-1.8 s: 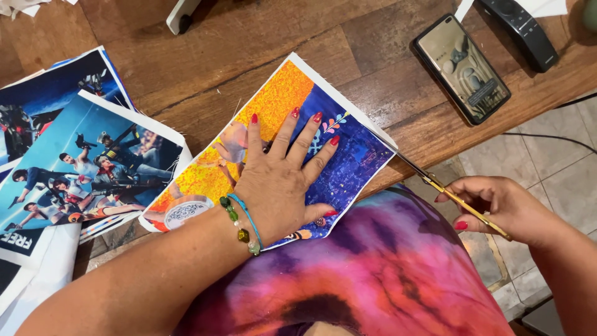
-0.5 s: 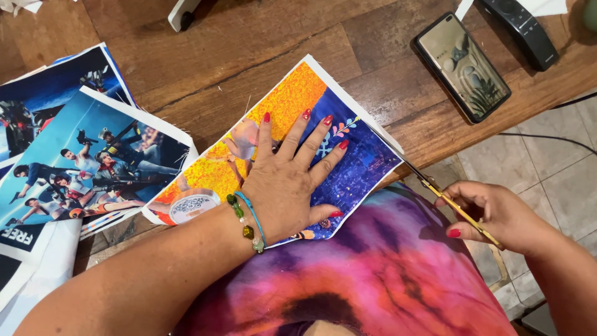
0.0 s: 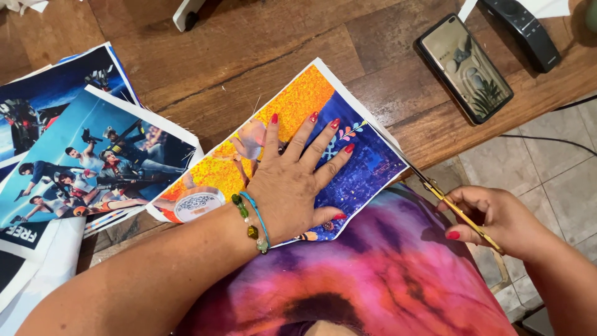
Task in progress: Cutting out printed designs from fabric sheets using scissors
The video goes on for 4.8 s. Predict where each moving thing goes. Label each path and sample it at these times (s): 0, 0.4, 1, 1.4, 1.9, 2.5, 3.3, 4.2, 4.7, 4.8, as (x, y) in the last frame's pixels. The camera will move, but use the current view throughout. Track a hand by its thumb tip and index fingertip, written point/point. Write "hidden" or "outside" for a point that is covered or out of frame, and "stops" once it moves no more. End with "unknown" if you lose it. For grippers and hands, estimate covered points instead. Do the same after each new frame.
left hand: (342, 215)/(351, 151) (342, 219)/(354, 156) (343, 220)/(356, 159) (343, 220)/(357, 159) (341, 224)/(359, 165) (347, 233)/(365, 175) (346, 236)/(365, 179) (348, 242)/(368, 187) stops
right hand: (448, 235)/(441, 213) (441, 232)/(438, 209) (436, 230)/(434, 206) (436, 231)/(434, 205) (432, 231)/(431, 206) (437, 238)/(435, 217) (431, 235)/(431, 209) (429, 234)/(430, 211) (430, 236)/(431, 217) (429, 237)/(431, 217)

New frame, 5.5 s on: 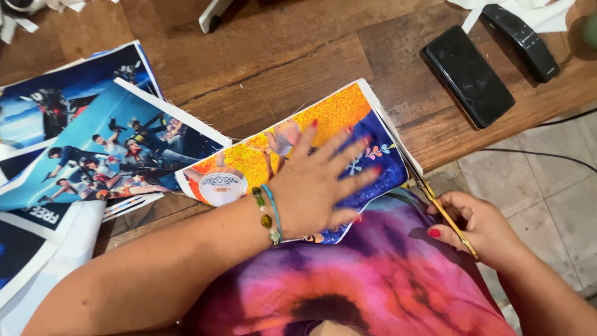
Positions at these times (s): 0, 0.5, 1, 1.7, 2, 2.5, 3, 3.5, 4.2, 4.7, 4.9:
gold-handled scissors: (429, 190) (417, 171) (298, 86) (297, 95) (290, 94) (294, 90) (287, 94) (283, 96) (290, 92) (285, 96) (287, 95)
purple and orange Coco print fabric: (306, 161) (315, 197) (195, 175) (209, 165) (213, 161) (196, 162) (193, 169) (194, 169) (196, 163) (206, 166) (204, 167)
left hand: (358, 214)/(373, 167) (316, 142)/(334, 122) (142, 93)/(155, 77) (188, 92)/(187, 76) (186, 86)/(183, 64) (148, 77)/(156, 62) (161, 88)/(165, 91) (166, 88)/(159, 107) (149, 84)/(158, 76) (169, 96)/(178, 84) (162, 91)/(173, 85)
right hand: (431, 231)/(431, 214) (456, 230)/(421, 189) (342, 125)/(322, 111) (322, 140)/(303, 98) (319, 138)/(303, 103) (322, 135)/(305, 105) (318, 141)/(299, 105) (313, 145)/(295, 109) (321, 136)/(304, 106) (313, 145)/(297, 109) (315, 141)/(301, 110)

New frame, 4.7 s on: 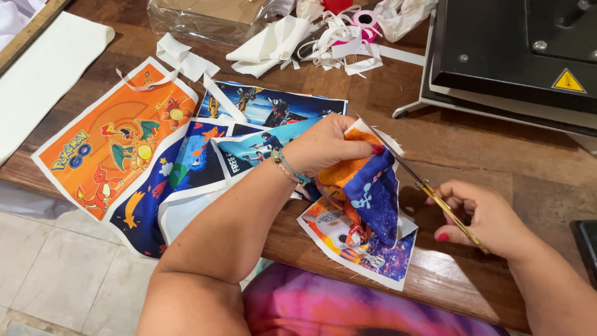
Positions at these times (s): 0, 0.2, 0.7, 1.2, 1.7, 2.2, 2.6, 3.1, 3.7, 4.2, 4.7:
gold-handled scissors: (429, 190) (431, 191) (427, 190) (429, 189) (430, 191) (427, 190) (430, 188) (427, 187) (426, 186) (456, 175) (473, 164)
purple and orange Coco print fabric: (364, 203) (364, 203) (365, 207) (365, 205) (372, 211) (372, 214) (373, 213) (374, 218) (375, 222) (373, 234) (383, 242)
left hand: (375, 151)/(384, 148) (375, 147)/(382, 148) (380, 159)/(388, 157) (378, 149)/(381, 152) (384, 151)/(381, 160) (386, 154)/(382, 166) (384, 144)/(371, 158) (387, 145)/(383, 157) (390, 150)/(365, 164) (383, 196)/(364, 199) (366, 223)/(362, 229)
right hand: (432, 238)/(432, 205) (434, 236)/(434, 207) (431, 239)/(434, 206) (436, 236)/(434, 206) (432, 236)/(429, 204) (429, 236)/(426, 203) (432, 232)/(431, 204) (428, 231)/(426, 201) (426, 231)/(425, 202) (456, 219)/(466, 189) (448, 177)/(444, 161)

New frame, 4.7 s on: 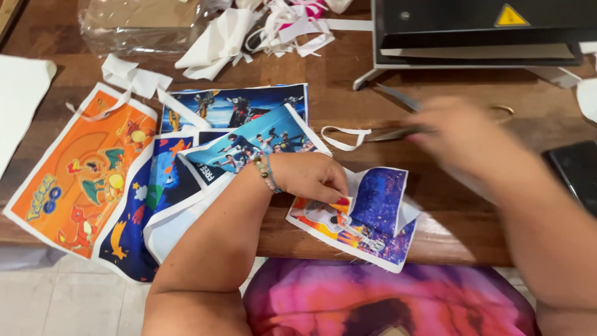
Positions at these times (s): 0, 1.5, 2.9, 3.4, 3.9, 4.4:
gold-handled scissors: (434, 121) hidden (501, 164) (499, 146) (542, 169) (545, 185)
purple and orange Coco print fabric: (362, 217) (412, 238) (365, 199) (383, 194) (373, 193) (364, 187)
left hand: (343, 202)/(341, 208) (419, 186)/(403, 189) (416, 244)/(437, 215) (427, 244)/(449, 214) (420, 245)/(444, 214) (423, 239)/(439, 220)
right hand: (415, 139)/(408, 124) (434, 208)/(437, 132) (525, 196)/(525, 166) (549, 153)/(550, 134) (546, 242)/(566, 191) (557, 250)/(566, 214)

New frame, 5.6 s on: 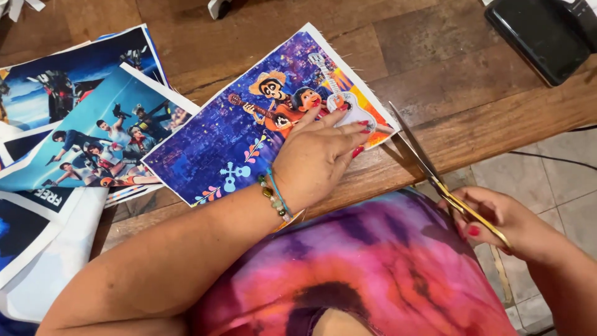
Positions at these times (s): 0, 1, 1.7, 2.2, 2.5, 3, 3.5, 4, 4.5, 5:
purple and orange Coco print fabric: (271, 126) (269, 129) (274, 130) (279, 133) (280, 133) (282, 135) (284, 136) (287, 139) stops
left hand: (353, 149)/(372, 138) (352, 179)/(368, 159) (352, 186)/(371, 166) (352, 189)/(373, 174) (351, 189)/(374, 174) (353, 193)/(378, 178) (353, 196)/(378, 177) (357, 200)/(382, 184) stops
right hand: (469, 233)/(441, 210) (448, 224)/(441, 202) (449, 230)/(447, 211) (447, 235)/(447, 214) (444, 234)/(444, 214) (442, 239)/(444, 218) (442, 238)/(443, 220) (439, 239)/(442, 219) stops

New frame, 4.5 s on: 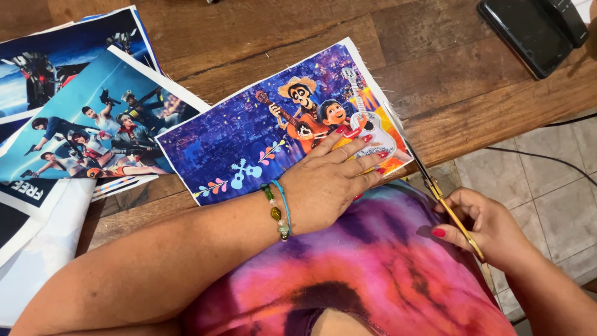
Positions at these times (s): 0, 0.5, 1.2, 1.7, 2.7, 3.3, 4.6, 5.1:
gold-handled scissors: (436, 190) (434, 187) (437, 180) (358, 82) (315, 76) (316, 78) (316, 74) (311, 78)
purple and orange Coco print fabric: (287, 132) (289, 133) (318, 152) (233, 146) (205, 139) (209, 139) (201, 145) (202, 148)
left hand: (359, 193)/(383, 177) (358, 196)/(382, 180) (340, 74)/(338, 61) (188, 76)/(211, 49) (196, 57)/(205, 54) (201, 66)/(215, 60) (197, 57)/(203, 63) (204, 64)/(215, 67)
right hand: (436, 233)/(440, 214) (435, 229)/(439, 209) (445, 222)/(443, 200) (398, 121)/(377, 107) (352, 113)/(329, 93) (341, 125)/(326, 87) (341, 121)/(330, 88) (340, 127)/(327, 88)

